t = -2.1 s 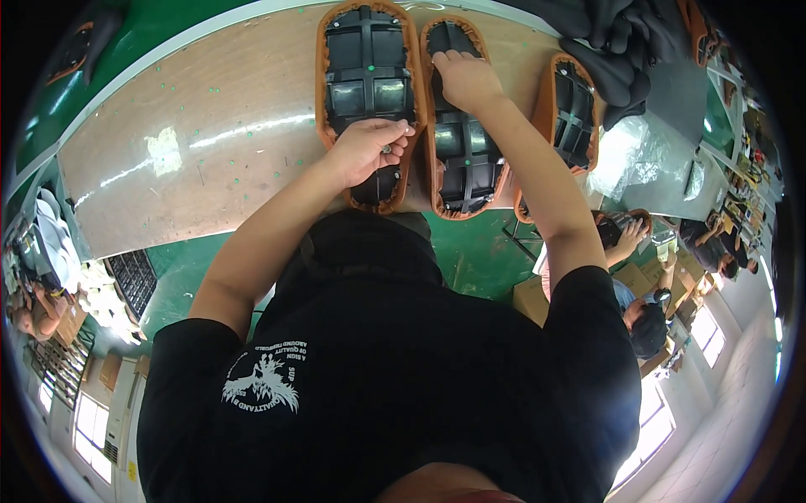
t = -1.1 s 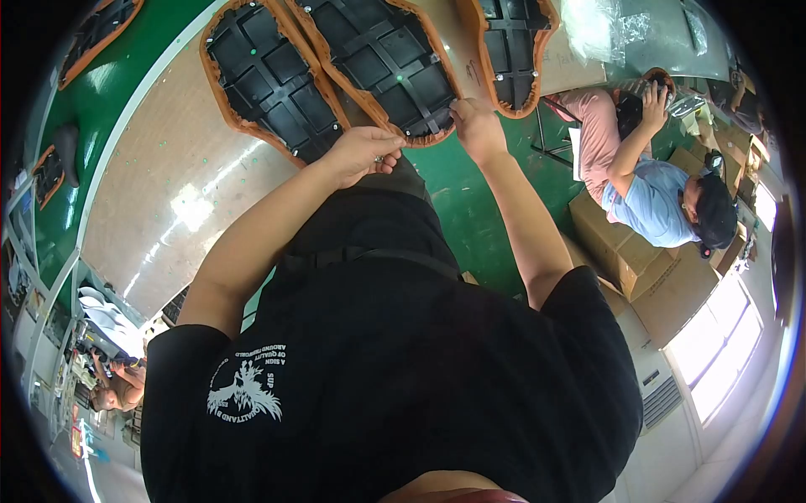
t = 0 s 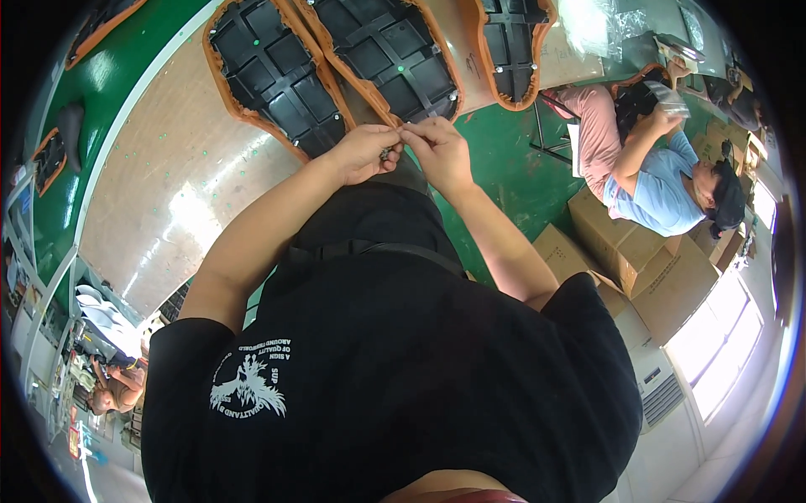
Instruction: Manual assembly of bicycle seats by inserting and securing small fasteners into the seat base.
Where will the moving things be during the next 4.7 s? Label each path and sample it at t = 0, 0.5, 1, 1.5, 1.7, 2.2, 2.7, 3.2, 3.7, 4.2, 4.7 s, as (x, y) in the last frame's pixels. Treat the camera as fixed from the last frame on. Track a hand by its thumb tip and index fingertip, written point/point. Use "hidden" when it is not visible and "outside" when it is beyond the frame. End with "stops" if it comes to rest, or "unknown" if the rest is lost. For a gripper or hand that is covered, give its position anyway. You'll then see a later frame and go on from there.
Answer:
brown padded seat with black base: (49, 160) (49, 160) (49, 160) (49, 160) (49, 160) (49, 160) (49, 160) (49, 160) (49, 160) (58, 115) (83, 170)
handful of small metal screws: (385, 153) (366, 165) (328, 168) (320, 163) (321, 163) (317, 139) (222, 88) (185, 27) hidden hidden hidden
left hand: (402, 131)/(403, 140) (378, 150)/(386, 152) (338, 151)/(348, 152) (324, 150)/(338, 148) (326, 143)/(339, 147) (310, 111)/(328, 119) (214, 68)/(228, 64) (182, 11)/(192, 7) (117, 43)/(125, 55) (67, 124)/(76, 133) (92, 200)/(99, 209)
right hand: (403, 139)/(404, 130) (417, 132)/(414, 125) (417, 133)/(415, 127) (412, 129)/(419, 123) (411, 131)/(419, 125) (321, 143)/(316, 131) (227, 97)/(221, 91) (189, 28)/(183, 29) outside outside unknown

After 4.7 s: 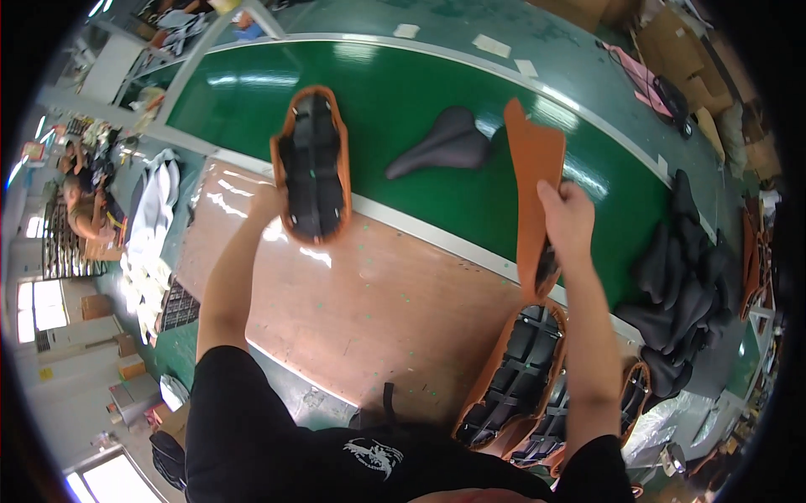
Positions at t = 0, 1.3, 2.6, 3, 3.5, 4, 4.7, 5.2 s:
brown padded seat with black base: (535, 195) (415, 346) stops
brown padded seat with black base: (312, 166) (340, 327) stops
left hand: (279, 190)/(270, 200) (429, 432)/(435, 439) (452, 443)/(456, 444) (453, 441)/(457, 441) (450, 437)/(453, 434) (449, 433)/(447, 435) (453, 439)/(450, 441) (453, 441)/(452, 442)
right hand: (539, 187)/(550, 204) (421, 473)/(421, 468) (492, 431)/(494, 427) (496, 436)/(497, 433) (484, 425)/(488, 423) (486, 429)/(491, 422) (494, 424)/(497, 422) (452, 450)/(455, 447)

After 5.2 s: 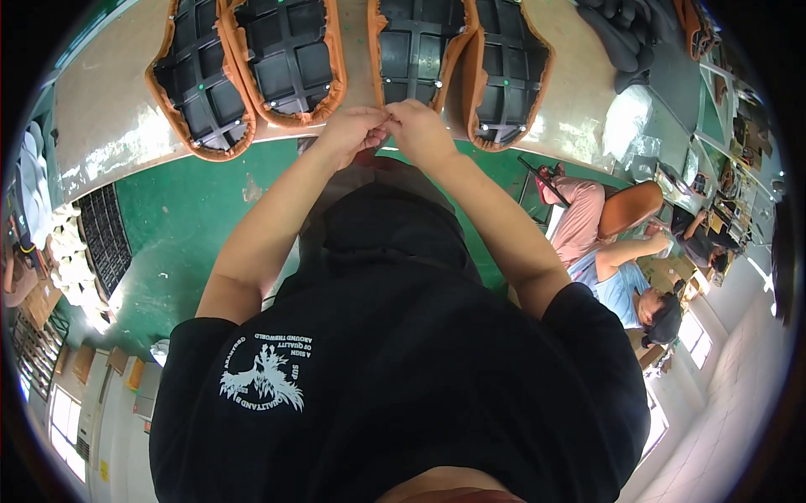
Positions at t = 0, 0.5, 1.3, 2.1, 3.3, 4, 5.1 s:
handful of small metal screws: (371, 135) (361, 131) (337, 87) (344, 61) outside stops
left hand: (383, 114)/(386, 120) (366, 114)/(376, 115) (340, 76)/(353, 72) (351, 40)/(361, 50) outside stops
right hand: (387, 122)/(390, 118) (395, 91)/(391, 86) (389, 94)/(391, 88) (410, 94)/(411, 88) outside outside outside

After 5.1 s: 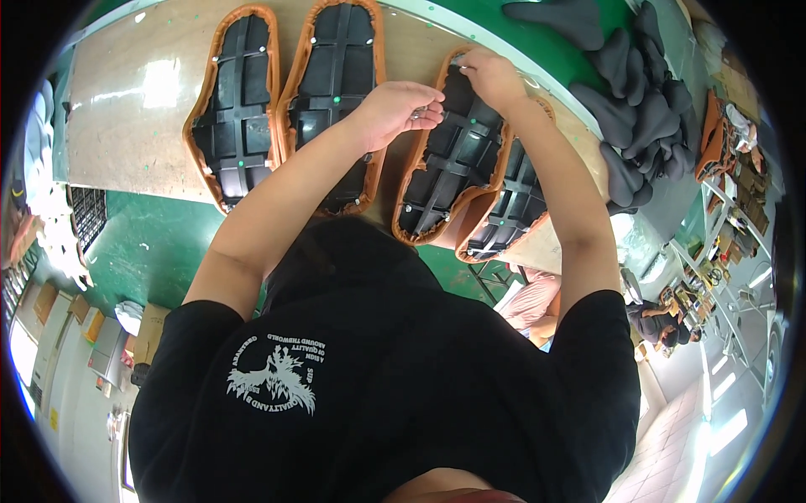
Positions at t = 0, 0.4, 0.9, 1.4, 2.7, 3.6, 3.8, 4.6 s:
handful of small metal screws: (418, 113) (410, 113) (411, 113) (408, 110) (415, 108) (443, 123) (429, 137) hidden
left hand: (431, 94)/(441, 101) (424, 95)/(433, 99) (420, 93)/(430, 98) (421, 94)/(431, 97) (425, 89)/(434, 96) (450, 105)/(460, 111) (441, 120)/(450, 124) (421, 137)/(416, 150)
right hand: (462, 69)/(463, 64) (455, 70)/(463, 65) (454, 73)/(453, 71) (458, 73)/(456, 68) (457, 64)/(467, 64) (498, 102)/(500, 95) (509, 94)/(511, 87) (512, 99)/(501, 85)

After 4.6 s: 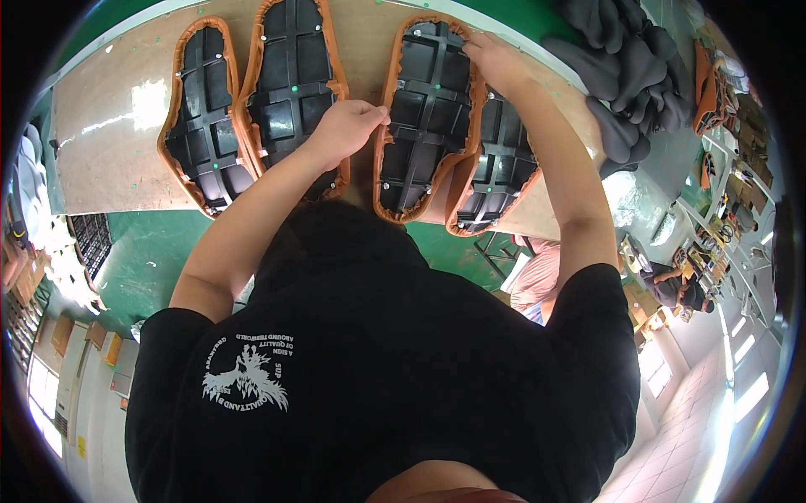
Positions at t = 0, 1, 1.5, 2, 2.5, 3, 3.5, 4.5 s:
brown padded seat with black base: (428, 116) (428, 116) (428, 116) (432, 119) (437, 128) (551, 171) (557, 165) (557, 165)
brown padded seat with black base: (293, 91) (293, 91) (293, 91) (293, 91) (293, 91) (293, 91) (311, 93) (444, 134)
brown padded seat with black base: (206, 116) (206, 116) (206, 116) (206, 116) (206, 116) (207, 125) (223, 118) (359, 123)
left hand: (385, 109)/(384, 123) (389, 138)/(360, 146) (388, 138)/(361, 144) (391, 136)/(361, 144) (388, 133)/(366, 141) (212, 161)/(212, 169) (199, 140)/(192, 157) (334, 120)/(309, 130)
right hand: (480, 60)/(467, 48) (474, 52)/(474, 49) (475, 53)/(477, 44) (484, 72)/(488, 55) (466, 147)/(490, 142) (567, 182)/(584, 182) (340, 115)/(357, 102) (474, 158)/(479, 155)

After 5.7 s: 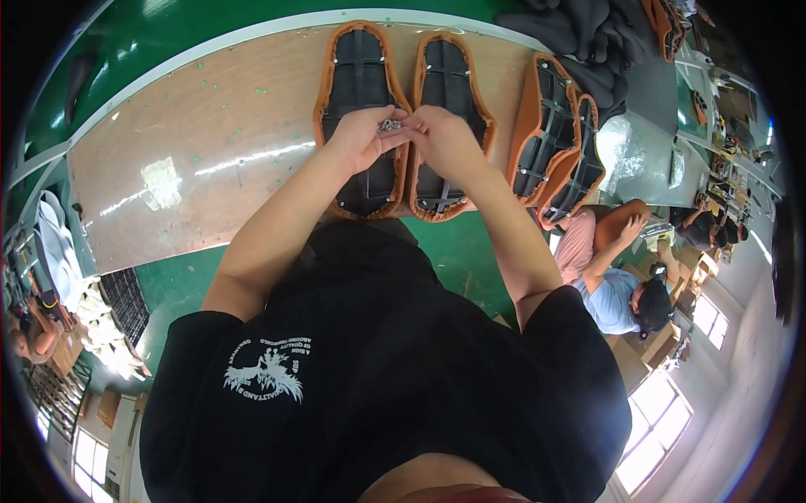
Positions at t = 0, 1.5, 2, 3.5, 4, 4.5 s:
handful of small metal screws: (389, 126) (383, 172) stops
left hand: (387, 108)/(400, 115) (402, 152)/(407, 154) (399, 151)/(402, 156) stops
right hand: (412, 131)/(412, 122) (463, 72)/(470, 73) (468, 74)/(466, 72) stops

